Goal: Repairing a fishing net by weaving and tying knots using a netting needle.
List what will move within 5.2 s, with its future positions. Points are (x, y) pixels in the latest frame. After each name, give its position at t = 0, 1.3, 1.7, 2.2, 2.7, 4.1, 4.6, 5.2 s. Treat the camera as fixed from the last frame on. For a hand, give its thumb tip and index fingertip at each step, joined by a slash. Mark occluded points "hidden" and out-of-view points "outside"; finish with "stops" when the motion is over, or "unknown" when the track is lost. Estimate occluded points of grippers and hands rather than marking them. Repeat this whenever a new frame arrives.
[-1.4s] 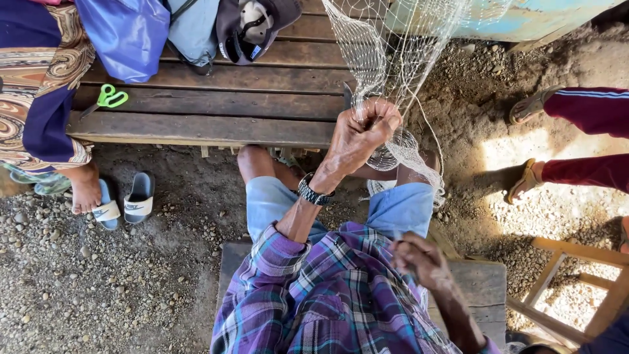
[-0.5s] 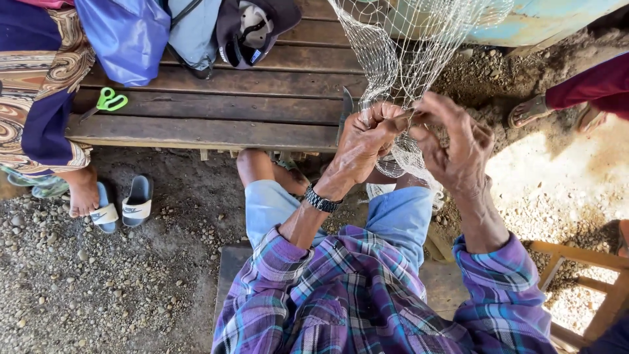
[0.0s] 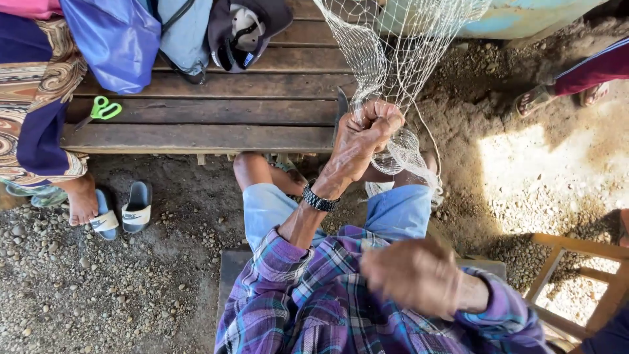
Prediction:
white mesh fishing net: (391, 61) (401, 62) (401, 62) (397, 52) (390, 51) (393, 52) (394, 53) (395, 46)
slender netting needle: hidden (413, 176) (448, 144) (461, 118) (450, 114) (417, 297) (441, 268) (460, 245)
left hand: (397, 122)/(400, 125) (397, 142)/(398, 139) (408, 135)/(410, 128) (406, 122)/(413, 114) (412, 107)/(414, 97) (383, 127)/(387, 116) (399, 115)/(411, 112) (403, 107)/(414, 115)
right hand: (379, 275)/(371, 261) (435, 141)/(430, 140) (452, 145)/(460, 144) (466, 122)/(461, 117) (427, 159)/(441, 129) (452, 283)/(433, 284) unknown

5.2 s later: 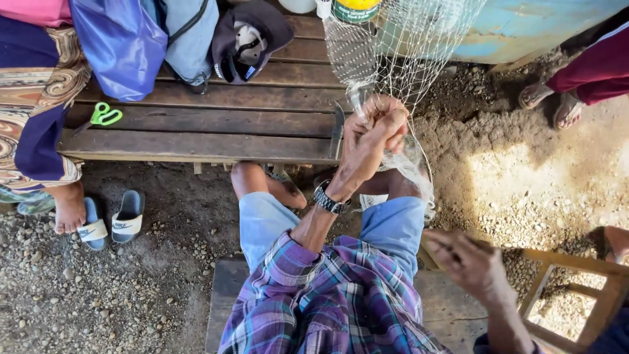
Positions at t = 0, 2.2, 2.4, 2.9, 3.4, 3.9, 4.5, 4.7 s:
slender netting needle: (452, 251) hidden hidden (405, 111) (405, 110) (408, 99) (461, 86) (448, 82)
left hand: (396, 116)/(406, 124) (375, 122)/(379, 123) (380, 118)/(381, 122) (389, 118)/(388, 118) (388, 116)/(386, 119) (390, 122)/(391, 121) stops
right hand: (439, 244)/(431, 228) (551, 93)/(475, 77) (501, 75)/(505, 58) (413, 110)/(411, 104) (408, 108)/(405, 101) (395, 133)/(394, 124) (429, 123)/(423, 116) (430, 105)/(420, 100)

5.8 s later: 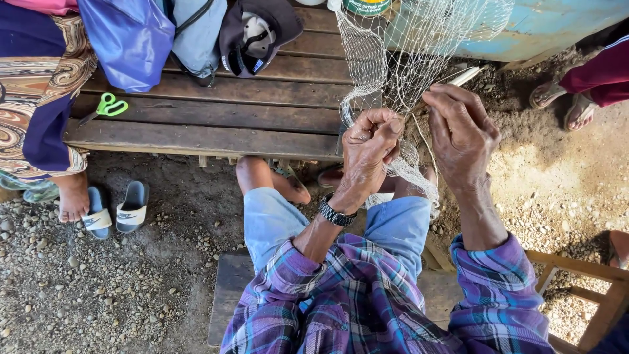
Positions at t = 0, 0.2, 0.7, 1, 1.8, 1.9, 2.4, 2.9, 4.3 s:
slender netting needle: (447, 90) (441, 92) (438, 96) (430, 100) (522, 254) (531, 242) (496, 218) hidden (535, 231)
left hand: (401, 121)/(399, 120) (402, 121)/(398, 121) (400, 120)/(397, 120) (402, 120)/(399, 119) (390, 123)/(396, 117) (391, 124)/(397, 119) (388, 122)/(394, 119) (401, 126)/(406, 120) (397, 126)/(405, 119)
right hand: (435, 99)/(429, 93) (432, 99)/(429, 95) (431, 100)/(427, 97) (424, 110)/(422, 100) (619, 295)/(595, 272) (625, 302)/(625, 285) (545, 293)/(526, 226) (500, 163)/(491, 150) (521, 212)/(510, 201)

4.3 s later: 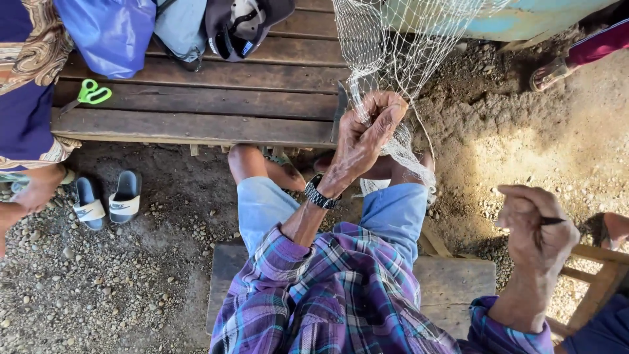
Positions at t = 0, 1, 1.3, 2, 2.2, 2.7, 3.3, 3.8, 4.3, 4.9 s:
white mesh fishing net: (391, 55) (396, 62) (386, 64) (387, 60) (391, 60) (383, 57) (367, 42) (366, 47) (359, 42) (373, 36)
slender netting needle: (536, 221) hidden hidden hidden hidden (380, 250) (420, 240) (459, 231) (456, 222) (411, 101)
left hand: (395, 114)/(403, 107) (410, 122)/(409, 118) (392, 121)/(402, 133) (403, 115)/(392, 112) (400, 121)/(401, 114) (403, 109)/(394, 106) (370, 85)/(388, 87) (359, 78)/(372, 66) (346, 77)/(360, 70) (356, 86)/(370, 90)
right hand: (522, 202)/(511, 191) (377, 250)/(364, 240) (376, 234)/(365, 223) (378, 229)/(368, 217) (383, 225)/(372, 213) (379, 232)/(371, 221) (436, 204)/(428, 191) (446, 211)/(436, 197) (440, 210)/(425, 201) (395, 70)/(384, 67)

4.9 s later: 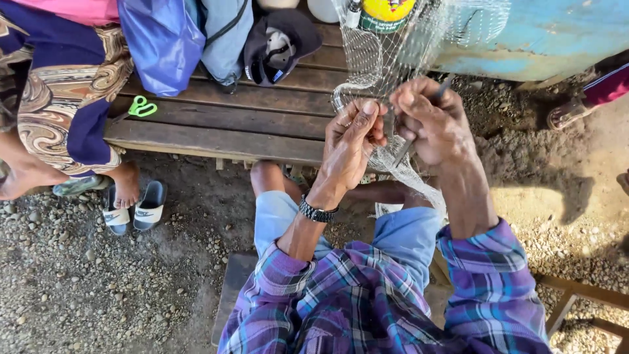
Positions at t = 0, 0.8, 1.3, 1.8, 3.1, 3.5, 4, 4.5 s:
white mesh fishing net: (388, 67) (391, 76) (376, 71) (381, 75) (402, 77) (394, 76) (387, 75) (385, 66)
slender netting needle: (421, 123) (422, 141) (498, 184) (461, 126) (318, 227) (279, 252) (244, 258) (547, 67)
left hand: (372, 107)/(384, 111) (370, 105)/(380, 112) (364, 114)/(375, 119) (370, 120)/(379, 134) (391, 116)/(398, 125) (393, 114)/(404, 124) (386, 138)/(401, 135) (383, 106)/(392, 108)
right hand: (407, 96)/(398, 94) (398, 119)/(397, 121) (525, 159)/(506, 150) (460, 128)/(460, 137) (281, 286)/(281, 283) (244, 311)/(236, 311) (333, 209)/(326, 200) (496, 87)/(489, 85)

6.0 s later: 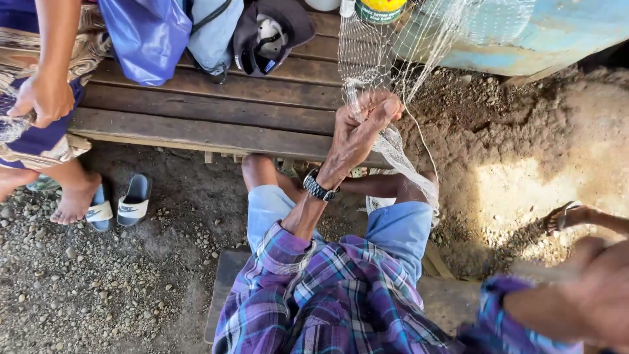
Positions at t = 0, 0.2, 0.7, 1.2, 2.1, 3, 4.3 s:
slender netting needle: hidden (414, 318) (338, 297) (273, 301) (425, 118) (468, 83) hidden
left hand: (389, 111)/(400, 105) (397, 116)/(404, 119) (394, 128)/(398, 107) (392, 133)/(400, 116) (378, 102)/(390, 111) (393, 114)/(401, 107) (396, 122)/(402, 102)

